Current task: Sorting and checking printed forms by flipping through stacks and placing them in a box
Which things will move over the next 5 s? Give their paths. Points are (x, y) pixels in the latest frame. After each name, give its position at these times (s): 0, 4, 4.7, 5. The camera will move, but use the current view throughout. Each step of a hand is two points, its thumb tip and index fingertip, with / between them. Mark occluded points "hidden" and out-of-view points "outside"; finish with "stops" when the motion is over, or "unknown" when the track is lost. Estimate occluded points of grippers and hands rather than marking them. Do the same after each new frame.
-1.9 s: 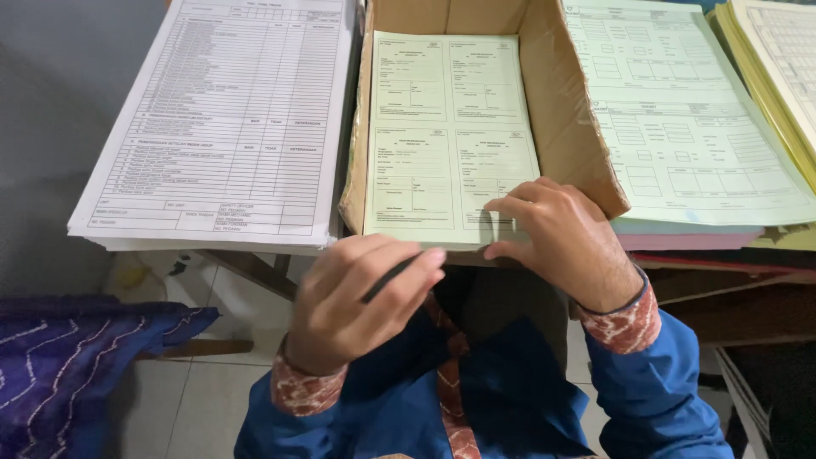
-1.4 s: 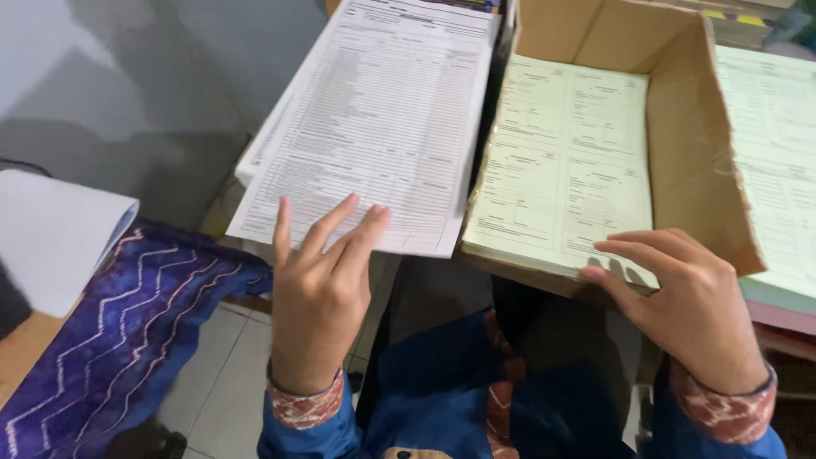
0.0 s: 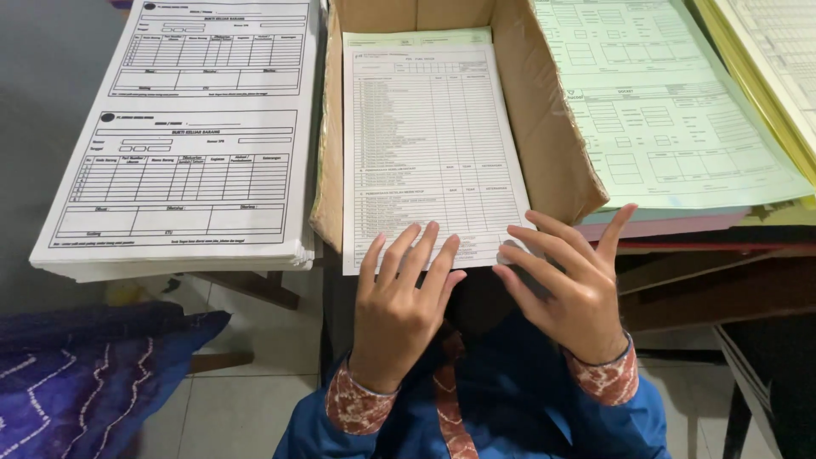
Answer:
white checklist form: (431, 150) (432, 131) stops
green two-part docket form: (657, 83) (693, 137) (305, 87) (237, 94)
yellow table form: (778, 64) hidden (694, 82) (584, 89)
yellow table form with red stamp: hidden hidden (661, 109) (682, 90)
left hand: (460, 266)/(454, 237) (681, 270)/(657, 271) (296, 196)/(302, 200) (178, 207)/(206, 211)

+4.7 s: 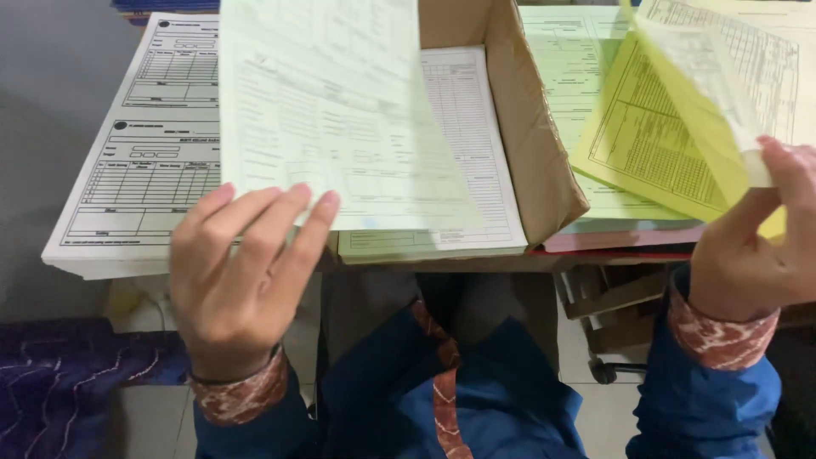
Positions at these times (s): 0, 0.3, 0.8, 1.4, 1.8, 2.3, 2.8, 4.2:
green two-part docket form: (331, 96) (270, 102) (249, 133) (398, 176) (456, 199) (433, 174) (455, 145) (449, 161)
yellow table form: (708, 96) (600, 101) (484, 127) (458, 69) hidden hidden hidden hidden
yellow table form with red stamp: (676, 121) (698, 104) stops
white form with two tables and black logos: (159, 134) (159, 134) (159, 134) (159, 134) (159, 134) (159, 134) (159, 134) (156, 179)
left hand: (321, 199)/(328, 202) (213, 206)/(239, 210) (207, 253)/(213, 254) (415, 341)/(408, 351) (448, 367)/(442, 359) (411, 308)/(410, 279) (409, 271)/(418, 257) (154, 281)/(163, 281)
right hand: (788, 162)/(754, 145) (638, 154)/(629, 160) (410, 213)/(395, 208) (505, 291)/(598, 337) (555, 350)/(544, 301) (496, 319)/(506, 281) (517, 273)/(525, 256) (529, 250)/(530, 249)

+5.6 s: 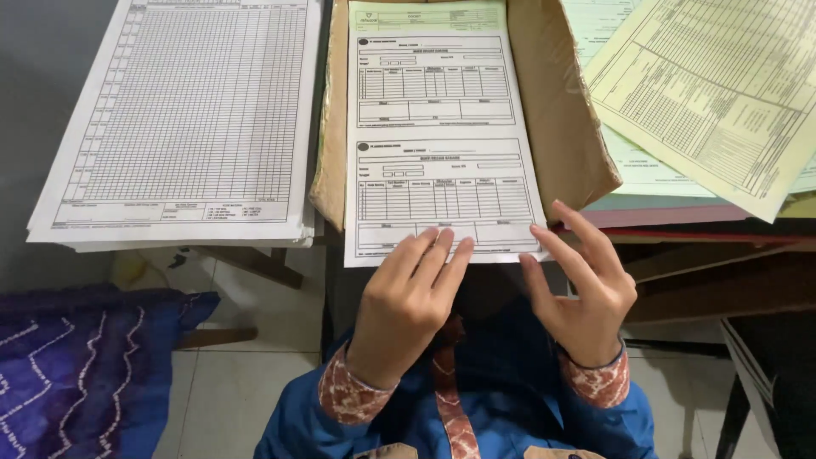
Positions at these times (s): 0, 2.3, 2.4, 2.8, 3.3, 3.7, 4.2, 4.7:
yellow table form with red stamp: (708, 89) hidden hidden hidden hidden (778, 41) (669, 115) (589, 121)
white form with two tables and black logos: (437, 143) (441, 113) (441, 113) (441, 113) (441, 113) (441, 113) (441, 113) hidden
green four-panel form: (625, 159) (680, 76) (683, 71) (713, 53) (758, 114) (450, 36) (448, 105) (480, 139)
left hand: (463, 258)/(469, 241) (671, 204)/(669, 254) (674, 204)/(674, 241) (761, 141)/(737, 160) (769, 219)/(718, 226) (422, 115)/(436, 128) (394, 191)/(416, 200) (469, 242)/(482, 250)

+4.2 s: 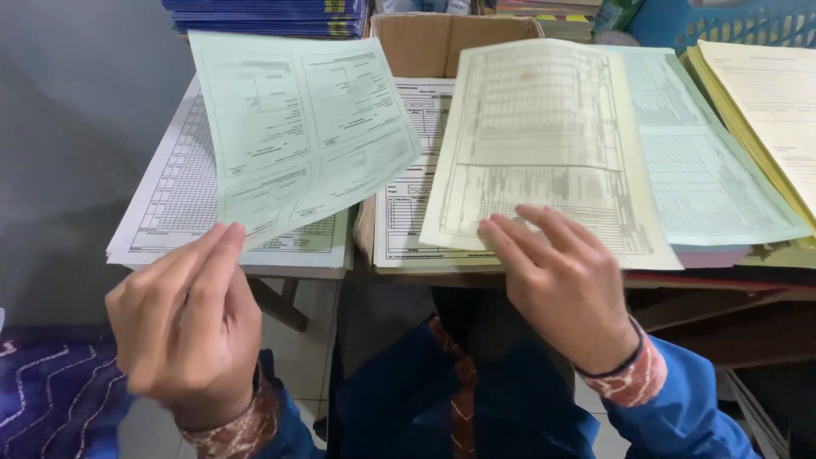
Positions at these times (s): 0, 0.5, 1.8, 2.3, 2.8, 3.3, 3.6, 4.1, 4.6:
yellow table form with red stamp: (542, 153) (486, 160) (523, 178) (523, 178) (523, 178) (523, 178) (523, 178) (523, 178) hidden
green four-panel form: (306, 134) (339, 173) (450, 248) (464, 326) (460, 345) (517, 311) (504, 284) (486, 192) (483, 183)
left hand: (219, 224)/(244, 235) (320, 286)/(327, 296) (329, 330)/(359, 328) (476, 409)/(484, 398) (445, 434)/(447, 416) (552, 445)/(540, 434) (534, 390)/(538, 380) (498, 312)/(508, 262) (484, 289)/(486, 270)
right hand: (522, 238)/(485, 233) (469, 295)/(494, 265) (638, 235)/(635, 194) (570, 278)/(556, 286) (523, 360)/(521, 348) (602, 303)/(601, 283) (587, 355)/(607, 313) (560, 297)/(570, 291) (552, 279)/(554, 278)

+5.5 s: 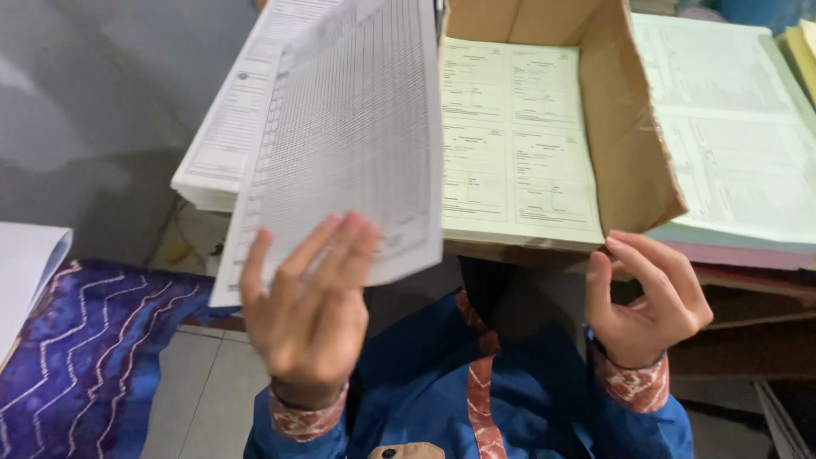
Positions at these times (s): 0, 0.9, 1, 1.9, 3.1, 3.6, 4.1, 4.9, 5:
white dense grid form: (351, 147) (526, 159) (520, 161) (524, 132) (510, 130) stops
green form with two lined tables: (727, 117) (727, 117) (727, 117) (727, 117) (744, 113) (722, 121) (714, 170) (316, 118) (322, 119)
yellow lined form: outside outside outside outside outside outside outside (560, 121) (533, 132)
left hand: (360, 238)/(371, 240) (516, 251)/(542, 234) (513, 256)/(536, 226) (530, 243)/(532, 226) (714, 215)/(729, 263) (807, 217)/(779, 251) (791, 267)/(738, 254) (269, 224)/(265, 214) (284, 219)/(291, 215)
right hand: (605, 246)/(612, 245) (610, 275)/(627, 266) (602, 270)/(612, 262) (783, 252)/(784, 252) outside unknown

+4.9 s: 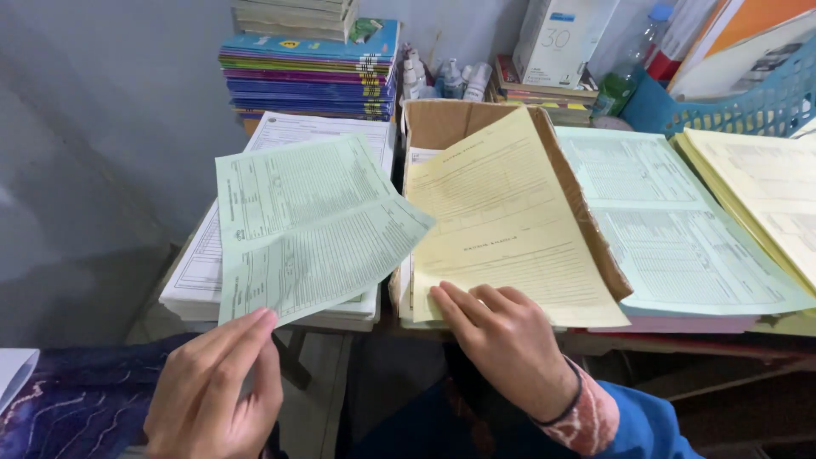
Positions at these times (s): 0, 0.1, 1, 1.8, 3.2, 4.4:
green form with two lined tables: (306, 223) (315, 222) (504, 275) (489, 269) (477, 225) (471, 225)
yellow lined form: (510, 229) (491, 237) (474, 172) (474, 172) hidden hidden
left hand: (267, 325)/(267, 318) (281, 321)/(289, 317) (489, 420)/(498, 417) (477, 389)/(456, 397) (417, 313)/(392, 327) (414, 315)/(389, 314)
right hand: (460, 305)/(438, 289) (447, 305)/(420, 295) (589, 353)/(604, 331) (586, 325)/(596, 332) (545, 315)/(551, 317) (550, 314)/(577, 314)

